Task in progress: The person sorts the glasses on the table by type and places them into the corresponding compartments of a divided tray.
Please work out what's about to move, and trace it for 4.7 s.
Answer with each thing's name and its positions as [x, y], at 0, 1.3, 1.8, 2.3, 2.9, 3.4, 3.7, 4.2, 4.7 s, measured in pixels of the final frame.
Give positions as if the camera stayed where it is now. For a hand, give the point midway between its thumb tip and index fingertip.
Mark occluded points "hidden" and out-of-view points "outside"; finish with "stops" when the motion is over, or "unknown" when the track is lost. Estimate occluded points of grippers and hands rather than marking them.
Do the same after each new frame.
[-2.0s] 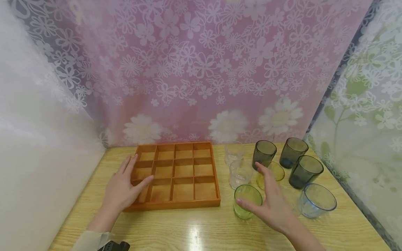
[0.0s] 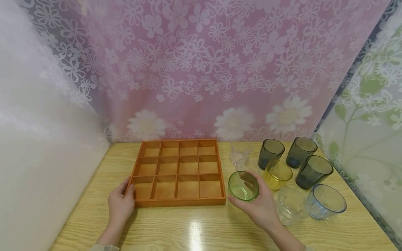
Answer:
light green glass: [243, 188] [209, 152] [197, 144] [184, 139] [171, 139] [169, 142] [168, 144] stops
right hand: [239, 183] [207, 147] [196, 139] [183, 135] [171, 135] [169, 138] [169, 141] [171, 142] [183, 139]

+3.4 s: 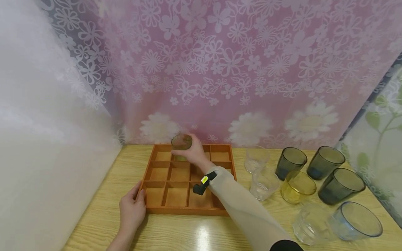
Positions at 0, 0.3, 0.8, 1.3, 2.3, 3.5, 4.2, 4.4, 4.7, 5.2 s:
right hand: [181, 142] [182, 145] [184, 146] [196, 143] [252, 145] [307, 184] [323, 205] [324, 212] [321, 217] [314, 220]

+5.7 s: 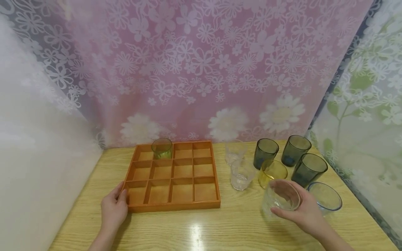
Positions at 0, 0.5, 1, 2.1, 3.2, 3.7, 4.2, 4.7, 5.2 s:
clear faceted glass: [280, 199] [258, 184] [231, 174] [194, 161] [167, 158] [161, 160] [159, 162] [158, 164] [158, 165]
right hand: [276, 194] [254, 180] [227, 171] [191, 159] [166, 154] [160, 156] [158, 159] [159, 163] [160, 163]

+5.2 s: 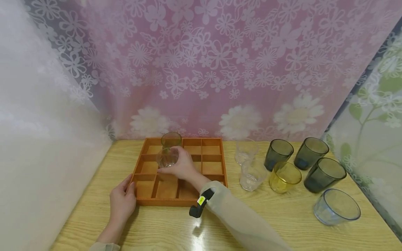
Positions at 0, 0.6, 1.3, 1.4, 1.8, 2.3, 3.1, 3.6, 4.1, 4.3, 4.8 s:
right hand: [169, 159] [172, 158] [188, 152] [191, 151] [208, 149] [227, 147] [265, 152] [295, 160] [321, 170] [330, 176] [345, 189]

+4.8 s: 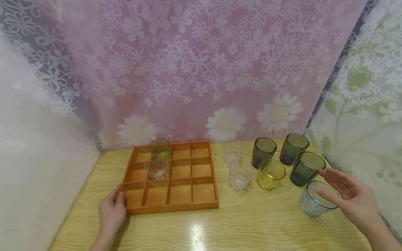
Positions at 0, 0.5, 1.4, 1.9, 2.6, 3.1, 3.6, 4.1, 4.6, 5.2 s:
light blue glass: [319, 199] [319, 199] [320, 195] [306, 187] [273, 174] [246, 165] [222, 154] [201, 147] [187, 143] [180, 142]
right hand: [324, 180] [328, 186] [318, 191] [305, 183] [273, 172] [245, 162] [222, 151] [201, 143] [187, 139] [181, 139]

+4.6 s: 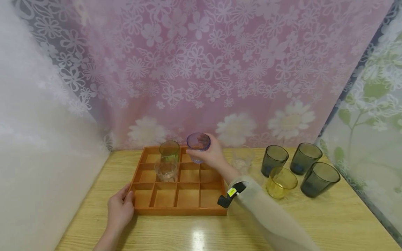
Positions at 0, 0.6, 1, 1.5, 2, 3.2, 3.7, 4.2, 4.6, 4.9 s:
light blue glass: [199, 146] [191, 146] [190, 149] stops
right hand: [197, 143] [191, 142] [190, 147] [192, 148] [194, 148] [212, 147] [225, 150] [240, 155] [248, 162] [252, 166]

